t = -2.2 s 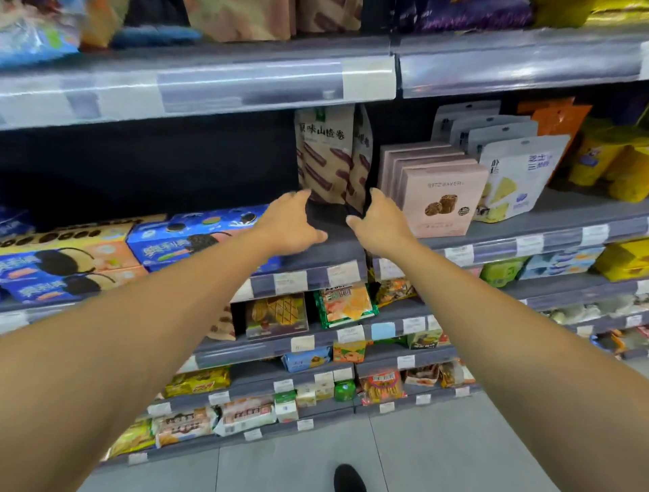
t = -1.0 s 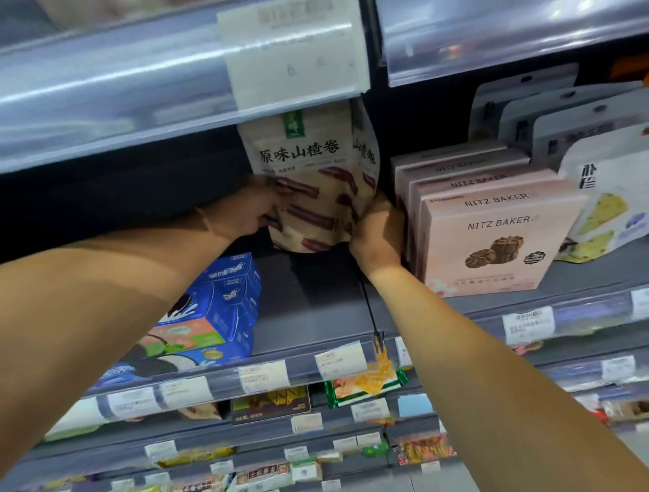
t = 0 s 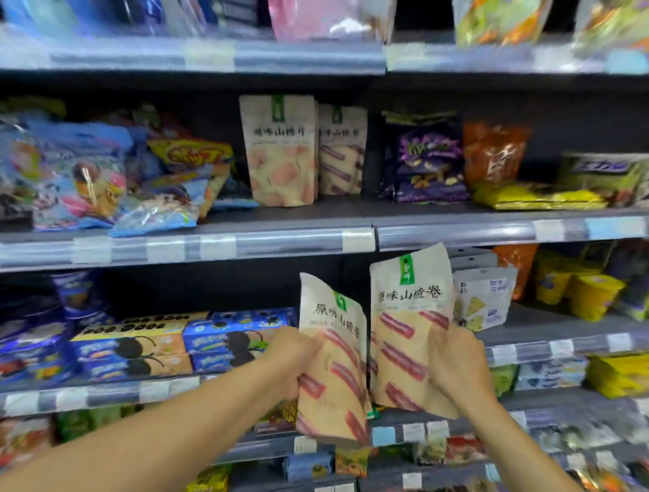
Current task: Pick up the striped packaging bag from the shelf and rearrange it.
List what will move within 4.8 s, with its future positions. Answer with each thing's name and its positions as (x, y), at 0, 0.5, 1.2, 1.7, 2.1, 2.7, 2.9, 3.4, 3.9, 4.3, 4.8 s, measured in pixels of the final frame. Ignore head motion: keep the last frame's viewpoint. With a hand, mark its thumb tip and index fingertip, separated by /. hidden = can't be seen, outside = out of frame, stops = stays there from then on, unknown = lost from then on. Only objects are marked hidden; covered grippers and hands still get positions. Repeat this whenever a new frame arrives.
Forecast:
striped hawthorn roll pouch: (333, 360) (261, 286) (272, 187) (288, 171) (282, 164) (302, 171) (324, 176) (352, 159) (354, 155) stops
striped hawthorn roll pouch: (413, 331) (447, 270) (415, 174) (374, 151) (358, 145) (357, 143) (364, 135) hidden hidden hidden hidden
left hand: (319, 341)/(323, 348) (220, 254)/(232, 266) (231, 177)/(244, 174) (252, 164)/(262, 159) (248, 155)/(256, 150) (276, 157)/(279, 154) (301, 161)/(299, 158) (331, 154)/(331, 153) (334, 151)/(335, 153) (344, 185)/(341, 173) (333, 190)/(328, 183)
right hand: (436, 325)/(434, 355) (479, 268)/(455, 276) (429, 182)/(418, 181) (391, 164)/(384, 163) (379, 156)/(374, 157) (361, 150)/(361, 155) (375, 158)/(376, 162) (412, 200)/(414, 194) (399, 226)/(401, 215) stops

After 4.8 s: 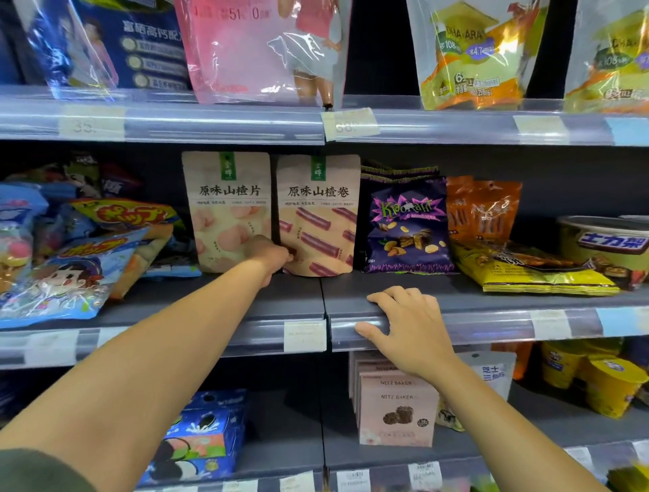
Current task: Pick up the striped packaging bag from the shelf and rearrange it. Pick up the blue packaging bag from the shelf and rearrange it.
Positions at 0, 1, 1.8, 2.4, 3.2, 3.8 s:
blue cartoon lollipop bag: (71, 279) (71, 279) (71, 279) (73, 276) (87, 277) (86, 270)
yellow lollipop bag: (127, 215) (127, 215) (127, 215) (106, 216) (147, 190) (114, 200)
left hand: (291, 257)/(287, 248) (85, 280)/(85, 275) (27, 294)/(8, 300) (52, 316)/(55, 256) (65, 315)/(64, 246) (69, 312)/(59, 241)
right hand: (359, 318)/(368, 296) (200, 314)/(214, 288) (119, 277)/(156, 271) (136, 218)/(135, 213) (146, 222)/(161, 197) (149, 203)/(153, 198)

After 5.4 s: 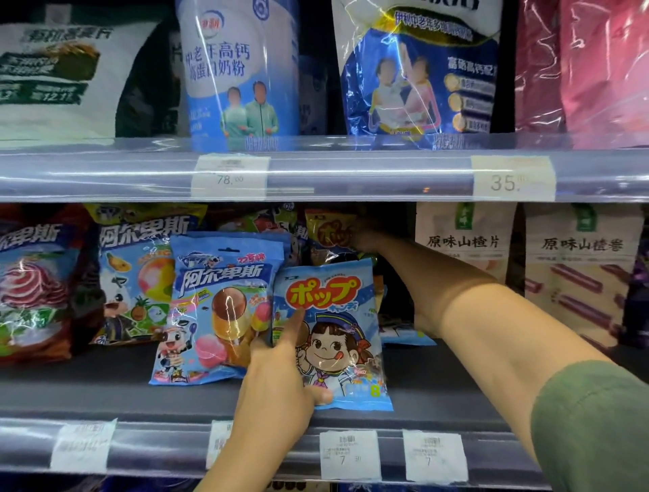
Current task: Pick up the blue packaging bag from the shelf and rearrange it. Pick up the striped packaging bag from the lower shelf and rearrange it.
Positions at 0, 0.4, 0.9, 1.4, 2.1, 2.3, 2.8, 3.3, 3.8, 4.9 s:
blue cartoon lollipop bag: (333, 335) (333, 332) (332, 332) (336, 316) (346, 306) (355, 323) (352, 340) (359, 348) stops
yellow lollipop bag: (333, 235) (336, 252) stops
orange candy bag: (378, 292) (378, 294) (382, 280) (390, 281) (393, 297) (388, 299) (378, 286) stops
left hand: (335, 391)/(300, 300) (334, 390)/(302, 299) (334, 389)/(303, 296) (336, 369)/(325, 282) (344, 353)/(337, 281) (323, 364)/(328, 288) (362, 411)/(333, 372) outside unknown
right hand: (341, 239)/(348, 223) (353, 253)/(359, 211) (379, 308)/(373, 317) (381, 291)/(374, 278) (424, 324)/(419, 311) (444, 351)/(447, 342) (525, 449)/(523, 400) outside unknown

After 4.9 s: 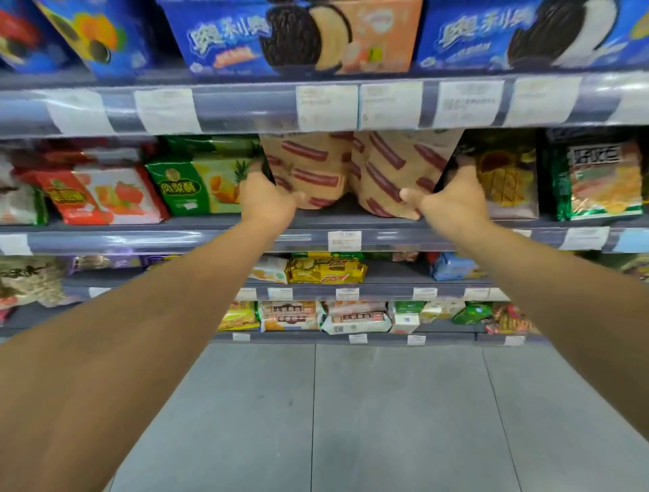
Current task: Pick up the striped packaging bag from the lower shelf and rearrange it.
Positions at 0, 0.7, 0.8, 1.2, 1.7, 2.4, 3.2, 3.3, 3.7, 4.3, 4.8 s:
striped hawthorn roll pouch: (307, 167) (312, 174) (314, 176) (290, 206) (383, 352) hidden hidden hidden hidden hidden hidden
striped hawthorn roll pouch: (399, 172) (398, 175) (396, 176) (416, 212) (633, 342) hidden hidden hidden hidden hidden hidden
left hand: (307, 194)/(271, 170) (320, 179)/(300, 178) (317, 170)/(303, 171) (293, 210)/(291, 208) (337, 351)/(335, 349) unknown
right hand: (398, 187)/(443, 167) (406, 183)/(417, 178) (405, 176)/(413, 172) (418, 216)/(418, 226) (628, 361)/(616, 319) unknown

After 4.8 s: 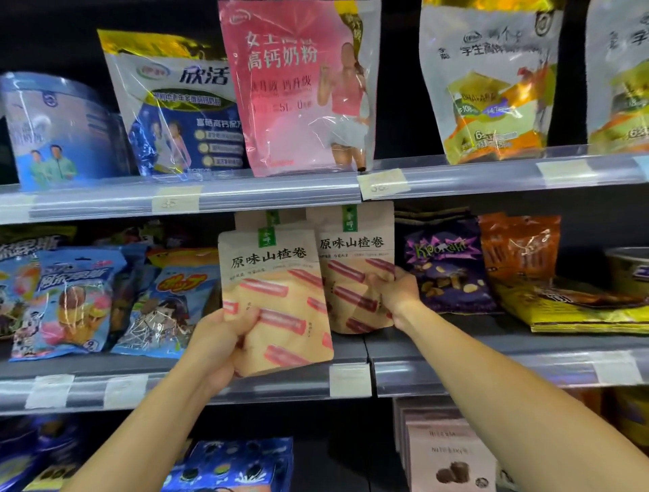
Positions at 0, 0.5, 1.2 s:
striped hawthorn roll pouch: (276, 299) (328, 281) (351, 276)
striped hawthorn roll pouch: (357, 268) (383, 265) hidden
left hand: (259, 309)/(266, 309) (313, 296)/(315, 292) (338, 302)/(332, 292)
right hand: (367, 276)/(371, 269) (410, 315)/(420, 304) (414, 356)/(426, 346)

